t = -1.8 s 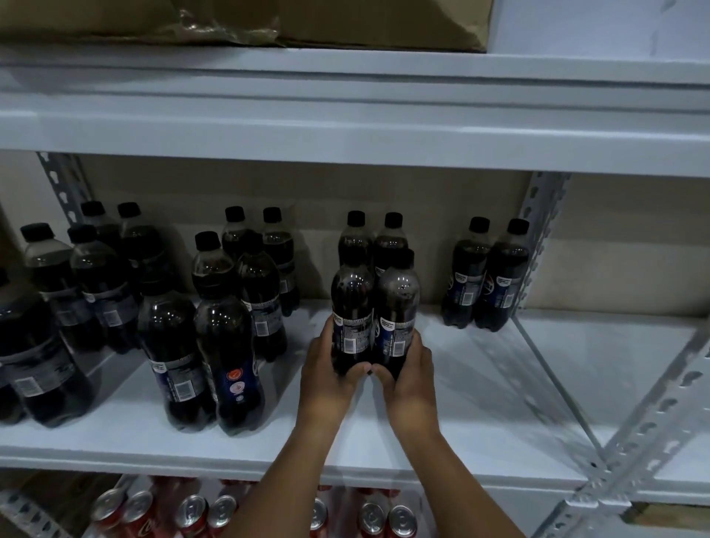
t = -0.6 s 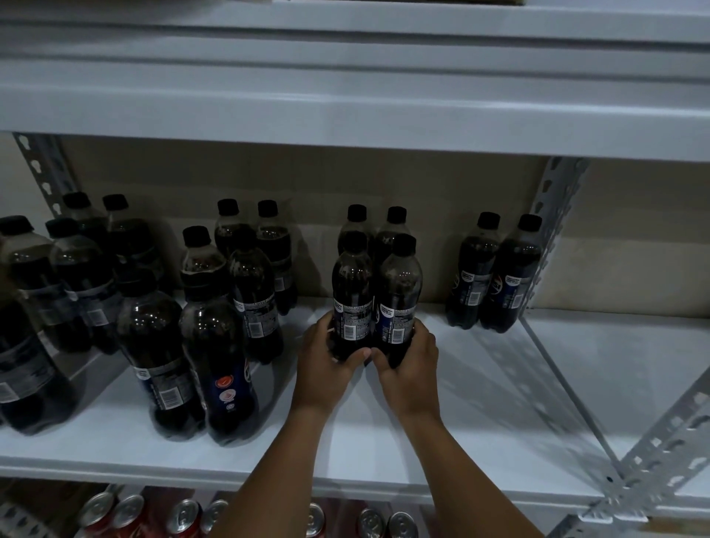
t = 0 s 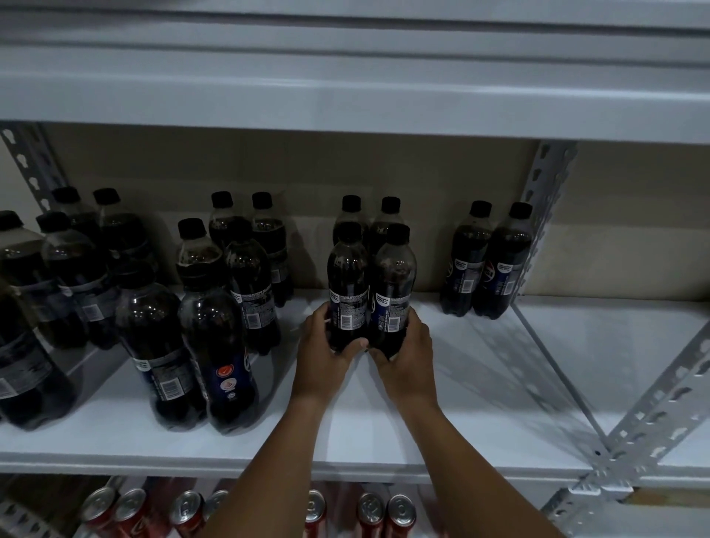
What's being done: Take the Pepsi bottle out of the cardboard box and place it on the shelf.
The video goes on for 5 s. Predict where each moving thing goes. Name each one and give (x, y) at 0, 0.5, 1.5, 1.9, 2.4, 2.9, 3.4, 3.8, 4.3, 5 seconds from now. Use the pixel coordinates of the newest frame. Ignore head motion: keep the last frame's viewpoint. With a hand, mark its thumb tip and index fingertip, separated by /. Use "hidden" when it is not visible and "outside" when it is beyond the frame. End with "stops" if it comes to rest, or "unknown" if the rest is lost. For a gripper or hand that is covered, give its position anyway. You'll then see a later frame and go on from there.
Pepsi bottle: hidden hidden hidden outside outside outside outside outside outside (460, 355)
Pepsi bottle: hidden hidden hidden outside outside outside outside outside outside (523, 368)
left hand: (364, 341)/(337, 302) (366, 407)/(349, 376) outside outside outside outside outside outside (401, 528)/(386, 477) (502, 311)/(492, 302)
right hand: (370, 349)/(399, 307) (382, 412)/(413, 365) outside outside outside outside outside outside outside/(464, 486) (500, 348)/(552, 302)

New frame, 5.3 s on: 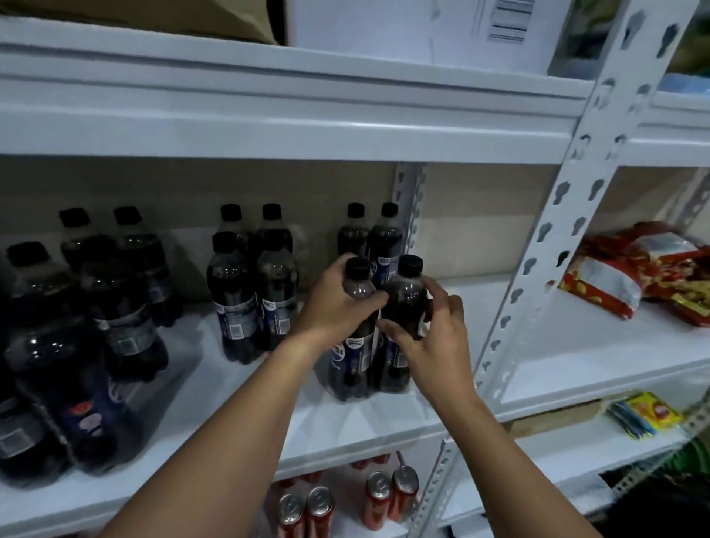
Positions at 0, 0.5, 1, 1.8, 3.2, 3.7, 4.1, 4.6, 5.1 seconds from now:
Pepsi bottle: (354, 332) (361, 320) (369, 289) (368, 288) (366, 279) stops
Pepsi bottle: (401, 326) (404, 318) (405, 286) (406, 285) (405, 276) stops
left hand: (382, 295)/(371, 279) (383, 364)/(337, 309) (390, 330)/(356, 294) (379, 340)/(355, 300) (374, 345)/(350, 310) (356, 434)/(349, 403) outside outside outside
right hand: (382, 318)/(424, 274) (383, 370)/(419, 324) (392, 332)/(424, 292) (389, 331)/(424, 297) (386, 342)/(432, 307) (364, 439)/(383, 398) outside outside outside

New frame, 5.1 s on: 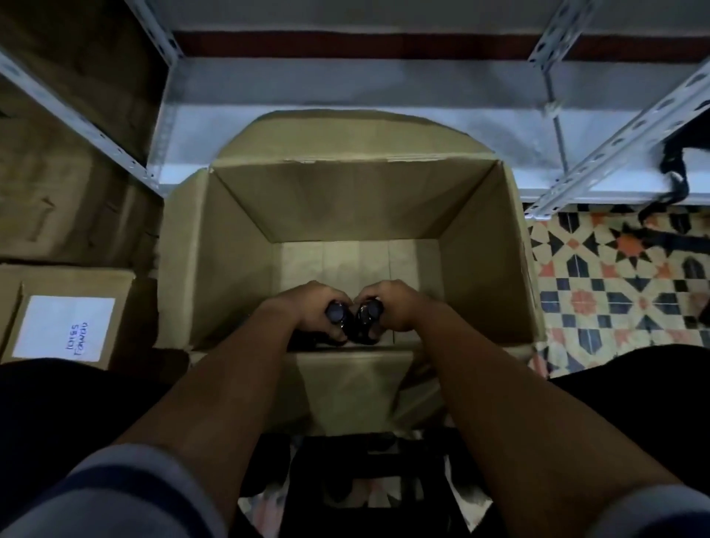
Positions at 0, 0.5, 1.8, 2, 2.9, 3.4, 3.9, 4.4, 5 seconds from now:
Pepsi bottle: (337, 319) (340, 296) hidden hidden hidden hidden hidden hidden hidden
Pepsi bottle: (365, 321) (370, 300) hidden hidden hidden hidden hidden hidden hidden
left hand: (342, 344)/(348, 312) (353, 317)/(354, 284) unknown
right hand: (375, 340)/(359, 310) (376, 327)/(363, 292) unknown

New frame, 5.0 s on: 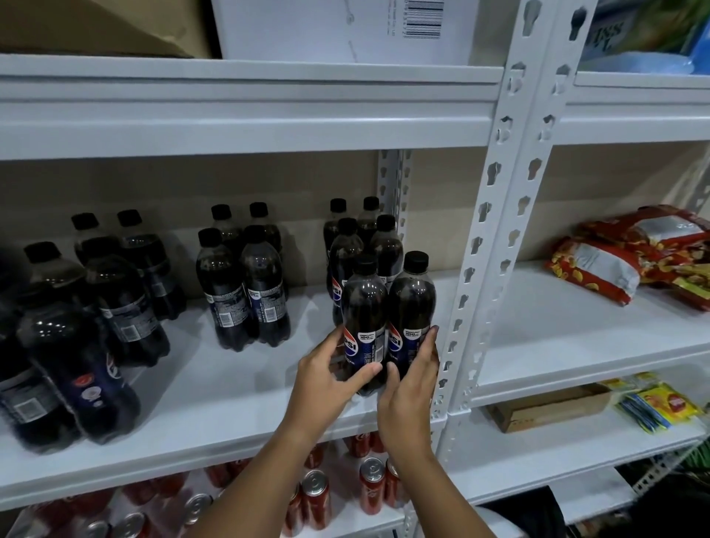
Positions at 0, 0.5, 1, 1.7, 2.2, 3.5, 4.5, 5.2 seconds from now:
Pepsi bottle: outside outside outside outside outside outside outside (256, 534)
left hand: (381, 366)/(357, 320) (378, 365)/(358, 323) (376, 366)/(358, 320) (190, 526)/(185, 506) outside outside outside outside/(187, 501)
right hand: (392, 361)/(433, 328) (390, 361)/(431, 325) (388, 361)/(430, 325) outside/(233, 510) outside outside outside outside/(233, 496)

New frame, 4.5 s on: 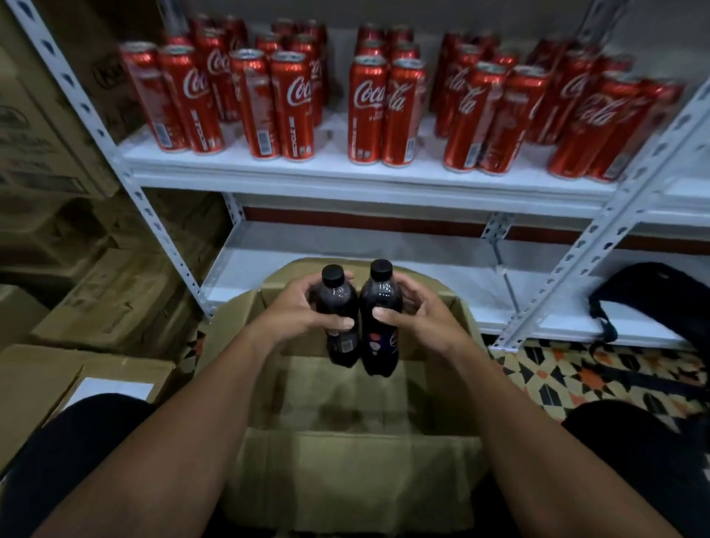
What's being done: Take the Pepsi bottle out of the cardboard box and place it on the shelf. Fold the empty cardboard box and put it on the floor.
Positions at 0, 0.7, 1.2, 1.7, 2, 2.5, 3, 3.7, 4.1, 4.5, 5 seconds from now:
Pepsi bottle: (338, 316) outside hidden outside outside outside outside outside outside hidden hidden
Pepsi bottle: (380, 318) outside hidden outside outside outside outside outside outside hidden hidden
left hand: (351, 327)/(352, 279) outside unknown
right hand: (375, 316)/(378, 281) outside unknown

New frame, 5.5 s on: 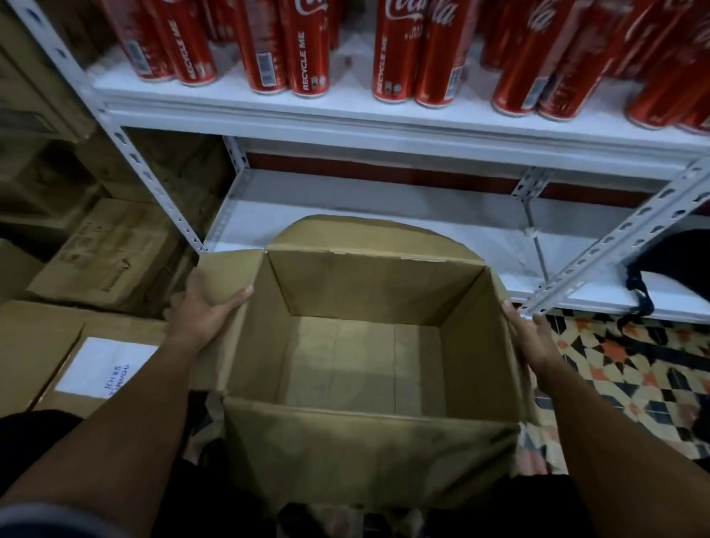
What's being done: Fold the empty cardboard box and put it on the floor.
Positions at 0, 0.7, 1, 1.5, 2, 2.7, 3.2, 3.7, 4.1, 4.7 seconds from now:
brown cardboard box: (364, 361) (376, 387) (371, 375) (369, 361) (374, 345) (376, 366) (377, 385) (376, 363) (380, 316) (382, 146)
left hand: (254, 288)/(200, 267) (295, 287)/(304, 277) (235, 377)/(269, 349) (243, 403)/(258, 336) (276, 310)/(248, 280) (269, 231)/(278, 260) (282, 334)/(270, 300) (287, 312)/(260, 278) (298, 276)/(283, 268) (161, 88)/(124, 84)
right hand: (501, 302)/(531, 312) (490, 290)/(508, 279) (476, 343)/(457, 331) (485, 320)/(475, 325) (465, 333)/(484, 299) (475, 376)/(492, 308) (476, 358)/(478, 329) (476, 313)/(493, 316) (478, 280)/(491, 286) (582, 87)/(616, 94)

